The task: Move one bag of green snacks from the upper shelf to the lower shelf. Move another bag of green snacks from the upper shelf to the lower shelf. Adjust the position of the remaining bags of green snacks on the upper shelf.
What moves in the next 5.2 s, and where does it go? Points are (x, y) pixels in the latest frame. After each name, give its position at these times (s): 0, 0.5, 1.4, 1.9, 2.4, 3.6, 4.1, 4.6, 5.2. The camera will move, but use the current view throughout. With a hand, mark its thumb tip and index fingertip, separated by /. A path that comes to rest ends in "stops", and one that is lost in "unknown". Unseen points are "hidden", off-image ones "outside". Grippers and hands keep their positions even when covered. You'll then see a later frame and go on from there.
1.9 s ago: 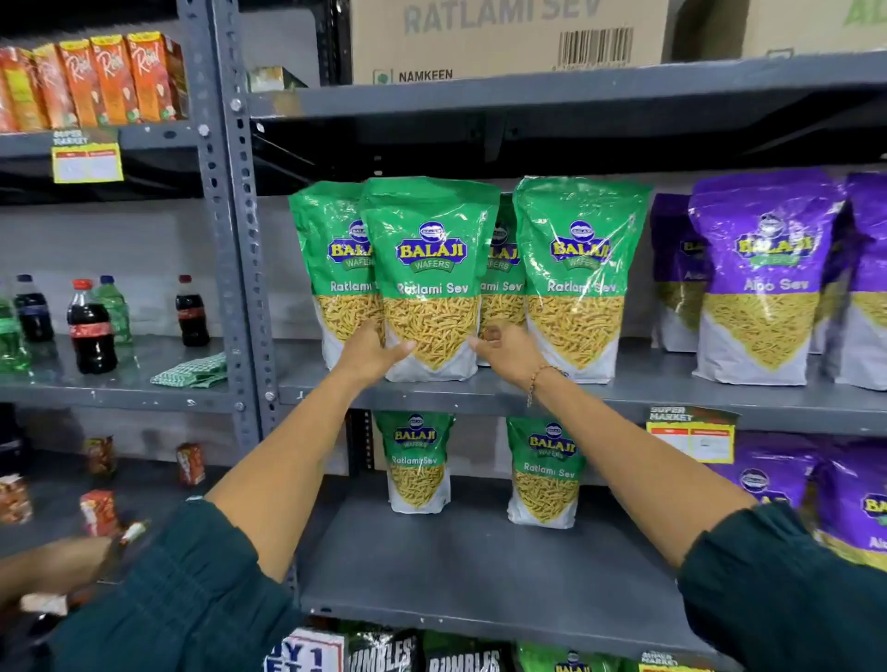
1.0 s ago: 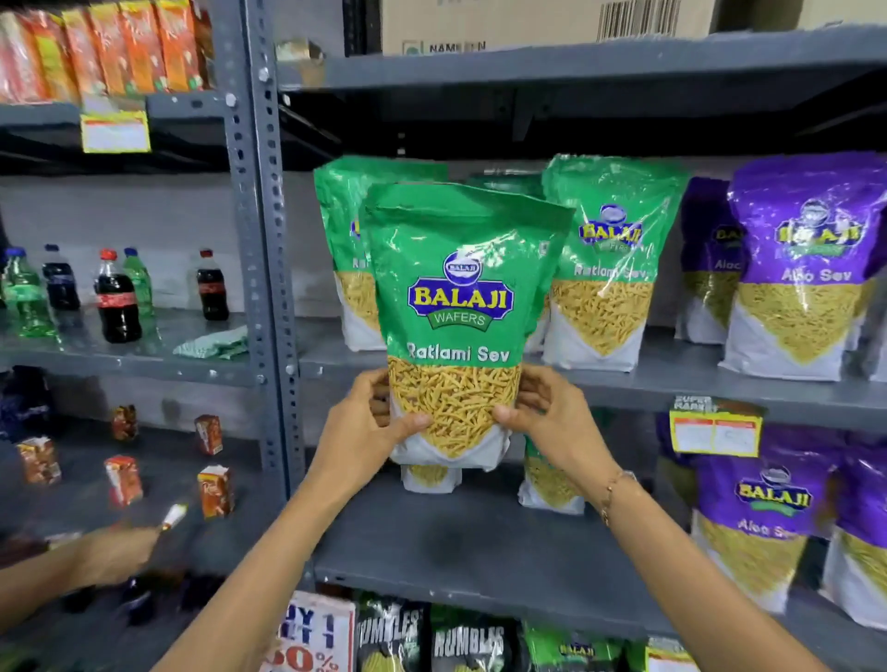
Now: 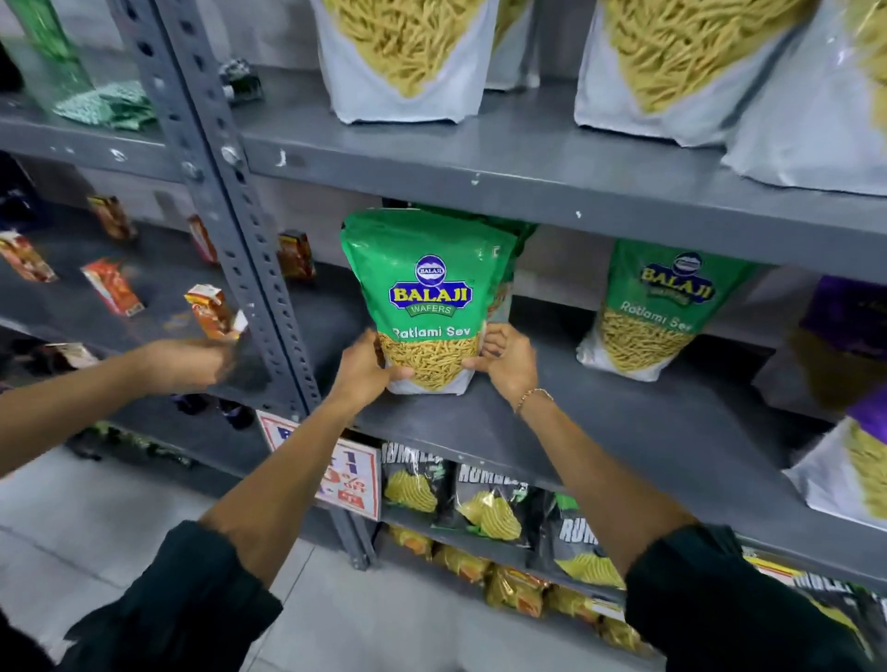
green Balaji Ratlami Sev bag: (832, 90) (832, 90) (834, 5) outside outside (605, 349) (609, 361) stops
green Balaji Ratlami Sev bag: (679, 58) (679, 58) (679, 58) (679, 58) (679, 58) (679, 58) (679, 58) (679, 58) outside
left hand: (415, 376)/(392, 341) (412, 355)/(391, 349) (834, 146)/(675, 63) outside/(839, 6) (766, 495)/(684, 373) (566, 422)/(542, 386) (611, 397)/(603, 397) (758, 32)/outside (671, 61)/(620, 37)
right hand: (463, 367)/(479, 339) (481, 367)/(493, 340) outside outside outside (620, 437)/(636, 406) (670, 441)/(664, 437) outside (752, 52)/(784, 40)

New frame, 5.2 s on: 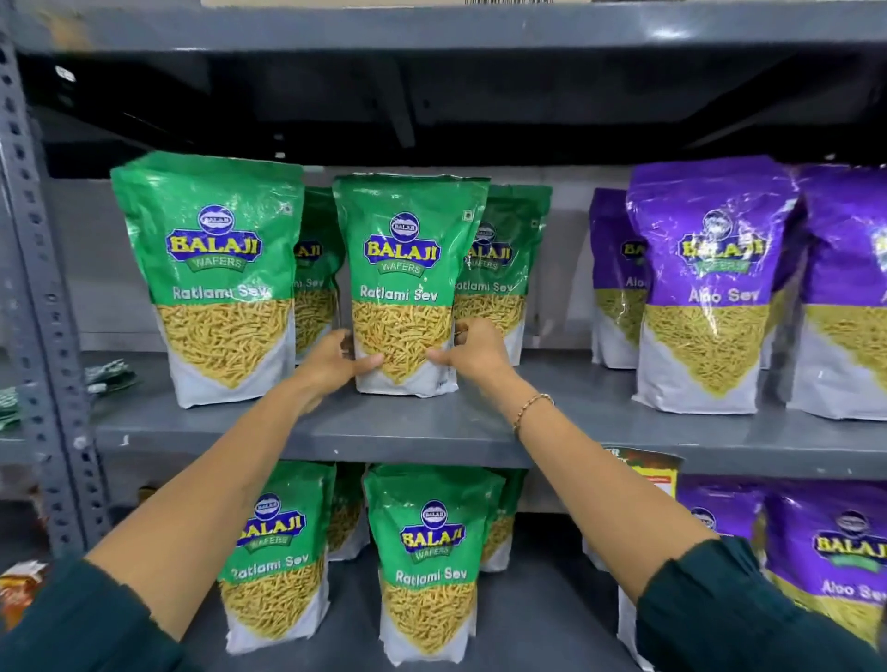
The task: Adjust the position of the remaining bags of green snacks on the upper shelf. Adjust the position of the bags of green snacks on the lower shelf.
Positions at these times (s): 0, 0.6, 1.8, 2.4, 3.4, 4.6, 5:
green Balaji Ratlami Sev bag: (431, 561) (431, 561) (431, 561) (431, 561) (431, 561) (487, 542) (487, 539)
green Balaji Ratlami Sev bag: (406, 284) (494, 287) (484, 377) stops
green Balaji Ratlami Sev bag: (218, 280) (218, 280) (227, 277) (266, 278) (271, 375) stops
left hand: (389, 357)/(370, 342) (470, 360)/(442, 344) (219, 354)/(195, 356) (246, 356)/(248, 345) (371, 606)/(355, 578) (471, 634)/(454, 590) (453, 630)/(431, 592)
right hand: (421, 353)/(437, 346) (518, 366)/(526, 344) (261, 371)/(283, 352) (272, 368)/(323, 357) (464, 656)/(469, 645) (506, 645)/(517, 602) (511, 643)/(537, 613)

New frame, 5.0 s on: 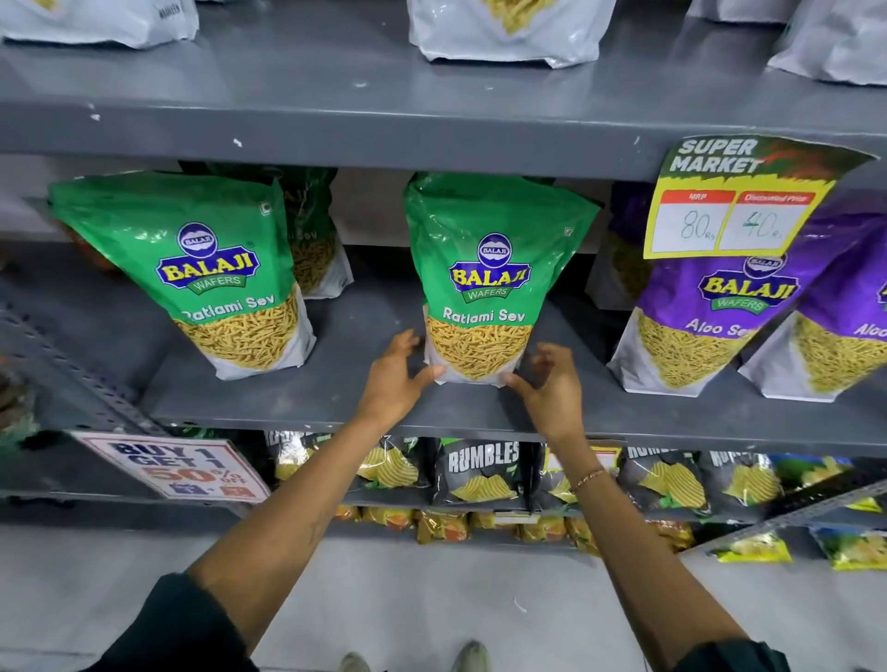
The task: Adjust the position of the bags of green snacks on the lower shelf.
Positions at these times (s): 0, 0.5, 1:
green Balaji Ratlami Sev bag: (211, 280) (211, 280) (232, 272)
left hand: (445, 367)/(421, 332) (239, 363)/(181, 357) (245, 352)/(223, 328)
right hand: (504, 376)/(533, 352) (322, 377)/(333, 349) (291, 354)/(313, 319)

